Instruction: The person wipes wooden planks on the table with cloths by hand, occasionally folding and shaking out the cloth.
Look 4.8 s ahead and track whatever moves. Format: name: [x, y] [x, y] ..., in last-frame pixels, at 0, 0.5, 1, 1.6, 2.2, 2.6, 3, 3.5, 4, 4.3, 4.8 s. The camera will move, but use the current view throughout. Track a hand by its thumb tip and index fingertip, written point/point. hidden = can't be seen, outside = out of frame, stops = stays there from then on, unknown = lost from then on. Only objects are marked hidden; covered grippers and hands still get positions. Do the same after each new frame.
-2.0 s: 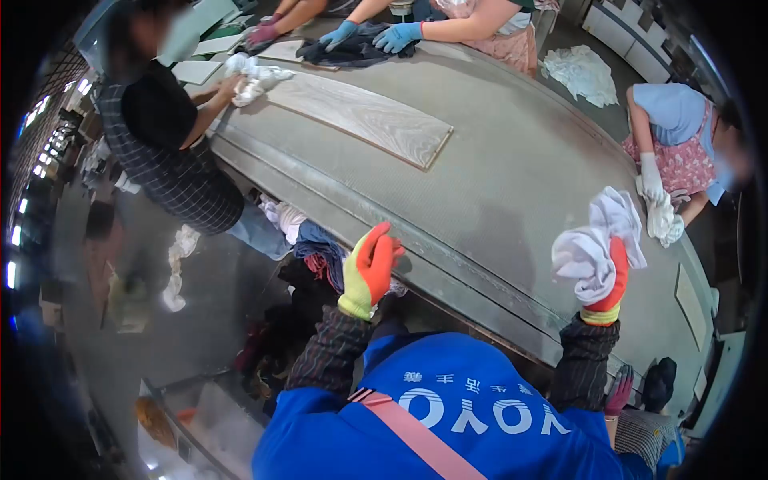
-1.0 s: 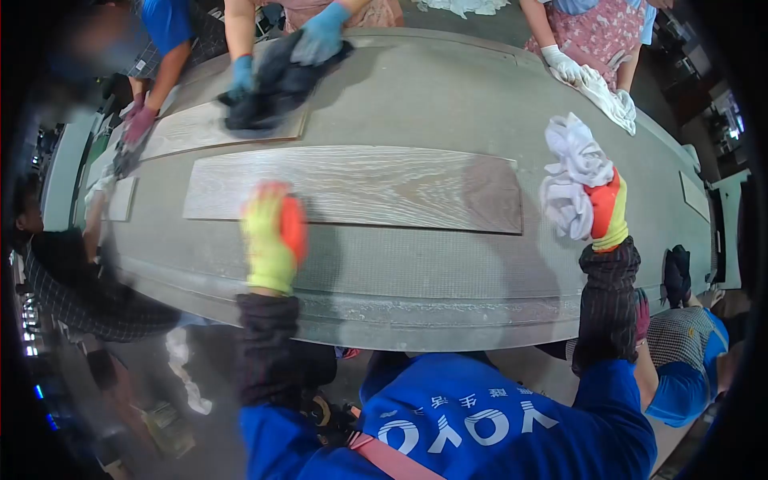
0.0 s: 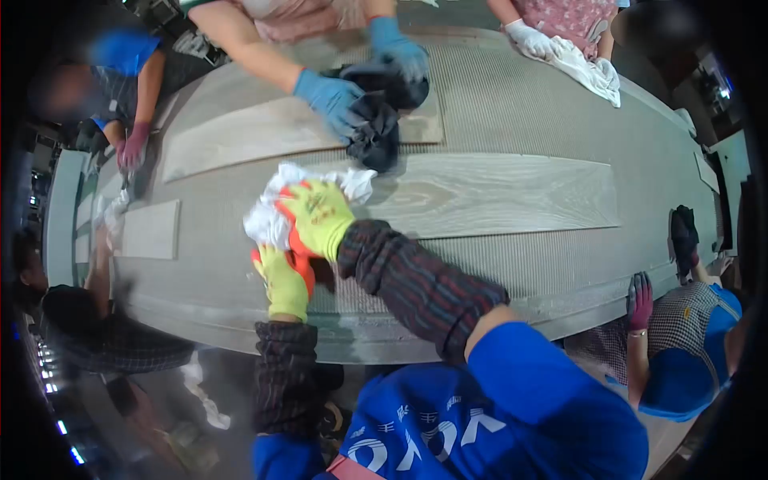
white cloth: [294, 202] [451, 182] [481, 251] [229, 210] [377, 178] [200, 226] [164, 210] [325, 199] [169, 203] [140, 224] [207, 202]
left hand: [294, 243]/[276, 222] [378, 251]/[369, 223] [268, 324]/[267, 304] [194, 266]/[183, 246] [174, 251]/[163, 234] [166, 246]/[161, 235] [164, 253]/[157, 236] [192, 246]/[183, 220] [127, 259]/[122, 246] [126, 242]/[120, 230] [132, 239]/[127, 227]
right hand: [313, 212]/[306, 194] [454, 210]/[457, 179] [504, 249]/[482, 232] [241, 210]/[239, 203] [370, 199]/[380, 175] [217, 229]/[213, 213] [176, 224]/[167, 206] [331, 199]/[333, 194] [166, 204]/[171, 195] [140, 237]/[146, 229] [203, 208]/[210, 201]

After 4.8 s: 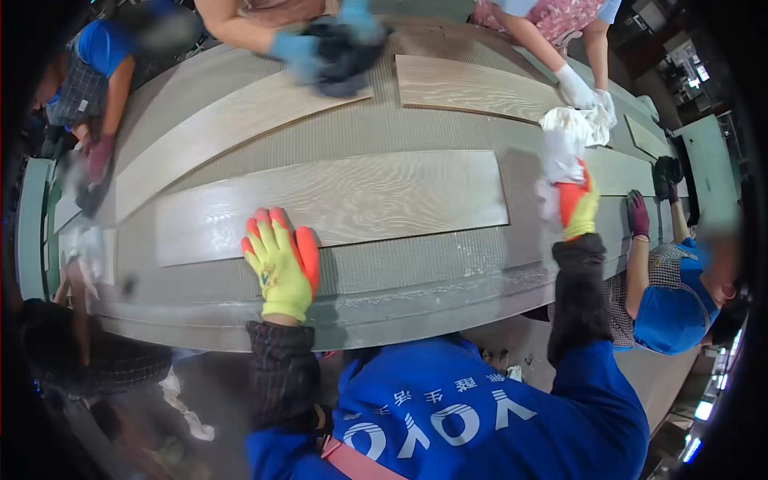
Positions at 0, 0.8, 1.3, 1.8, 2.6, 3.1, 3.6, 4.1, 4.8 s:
white cloth: [559, 166] [215, 173] [189, 181] [177, 176] [122, 189] [109, 194] [159, 172] [160, 173] [74, 210]
left hand: [308, 240]/[277, 216] [193, 221]/[179, 199] [192, 213]/[191, 192] [94, 233]/[92, 222] [106, 220]/[101, 203] [80, 210]/[78, 199] [88, 218]/[88, 205] [96, 215]/[100, 200] [74, 224]/[81, 211]
right hand: [571, 172]/[555, 165] [229, 186]/[222, 166] [222, 197]/[214, 173] [183, 177]/[196, 157] [118, 221]/[122, 199] [107, 223]/[106, 205] [157, 188]/[159, 174] [160, 190]/[159, 174] [73, 226]/[75, 212]

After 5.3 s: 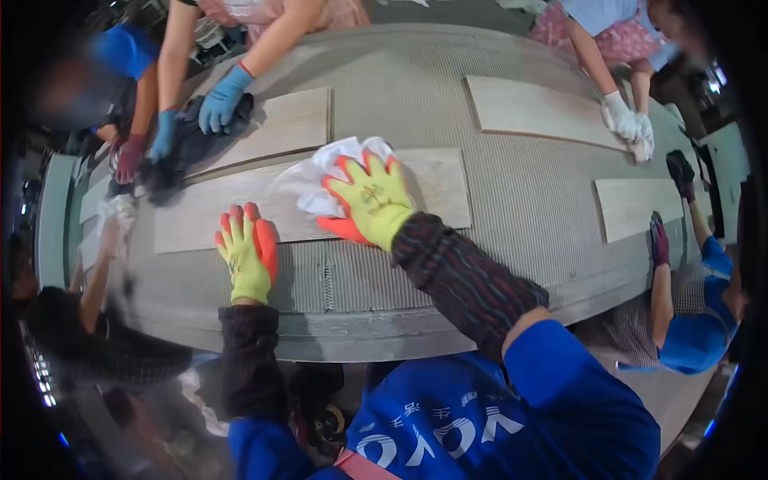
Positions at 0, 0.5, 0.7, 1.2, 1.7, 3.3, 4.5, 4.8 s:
white cloth: [330, 178] [375, 165] [247, 199] [165, 199] [247, 181] [196, 171] [171, 197] [163, 215]
left hand: [261, 226]/[246, 204] [263, 220]/[250, 198] [224, 230]/[217, 209] [154, 232]/[152, 219] [176, 228]/[177, 212] [150, 230]/[145, 214] [123, 242]/[131, 227] [118, 258]/[130, 247]
right hand: [350, 218]/[352, 180] [370, 187]/[375, 169] [268, 226]/[256, 205] [176, 223]/[176, 204] [244, 206]/[247, 189] [197, 187]/[196, 174] [171, 214]/[172, 202] [170, 220]/[173, 204]

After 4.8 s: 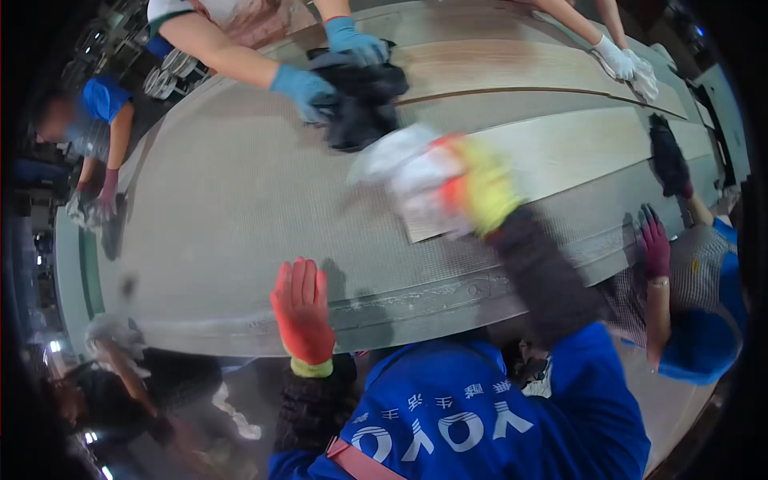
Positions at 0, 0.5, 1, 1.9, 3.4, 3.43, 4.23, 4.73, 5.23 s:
white cloth: [408, 176] [302, 244] [229, 280] [205, 314] [327, 308] [315, 316] [391, 303] [464, 230] [455, 236]
left hand: [273, 293]/[285, 264] [299, 290]/[291, 263] [157, 323]/[151, 286] [207, 331]/[164, 306] [321, 324]/[309, 290] [312, 322]/[303, 290] [406, 334]/[404, 298] [326, 333]/[318, 312] [265, 297]/[259, 280]
right hand: [442, 180]/[438, 154] [311, 240]/[297, 234] [400, 193]/[388, 177] [89, 330]/[44, 219] [341, 268]/[328, 224] [358, 255]/[347, 211] [397, 312]/[381, 277] [466, 201]/[449, 190] [458, 220]/[445, 213]

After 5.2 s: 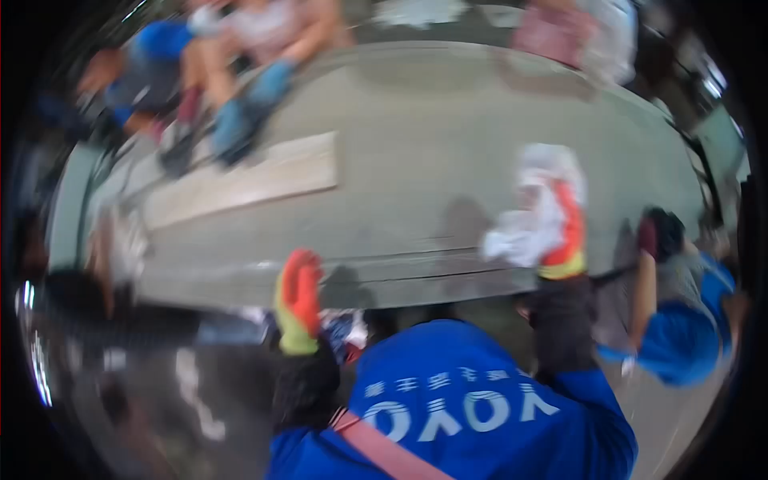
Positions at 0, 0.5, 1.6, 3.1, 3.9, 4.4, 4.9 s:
white cloth: [536, 210] [288, 160] [311, 117] [206, 164] [290, 142] [267, 163] [269, 140]
left hand: [311, 273]/[306, 254] [219, 236]/[210, 219] [209, 188]/[206, 167] [178, 178]/[174, 164] [156, 185]/[151, 171] [152, 199]/[154, 188] [159, 185]/[160, 169]
right hand: [540, 195]/[528, 188] [280, 152]/[279, 137] [324, 124]/[322, 107] [210, 178]/[211, 155] [279, 147]/[290, 138] [256, 175]/[270, 159] [260, 153]/[266, 141]

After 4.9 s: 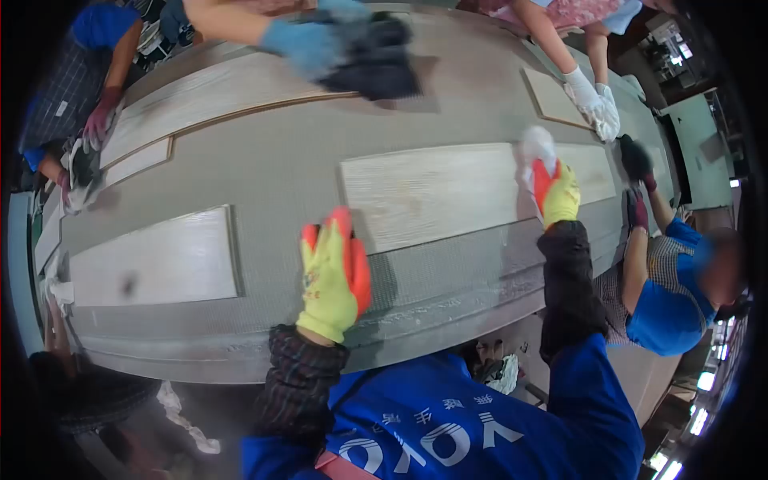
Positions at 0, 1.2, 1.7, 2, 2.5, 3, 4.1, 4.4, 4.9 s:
white cloth: [538, 158] [223, 266] [327, 215] [453, 169] [461, 165] [471, 171] [294, 175] [227, 169] [220, 172]
left hand: [348, 246]/[342, 211] [205, 283]/[184, 255] [286, 264]/[275, 234] [256, 284]/[251, 257] [245, 278]/[247, 251] [155, 262]/[149, 241] [216, 235]/[204, 209] [198, 243]/[186, 218] [208, 259]/[202, 233]
right hand: [506, 167]/[518, 155] [256, 289]/[242, 266] [363, 235]/[363, 206] [460, 185]/[454, 173] [454, 173]/[445, 163] [468, 154]/[470, 149] [299, 185]/[297, 163] [242, 182]/[242, 161] [241, 181]/[238, 162]

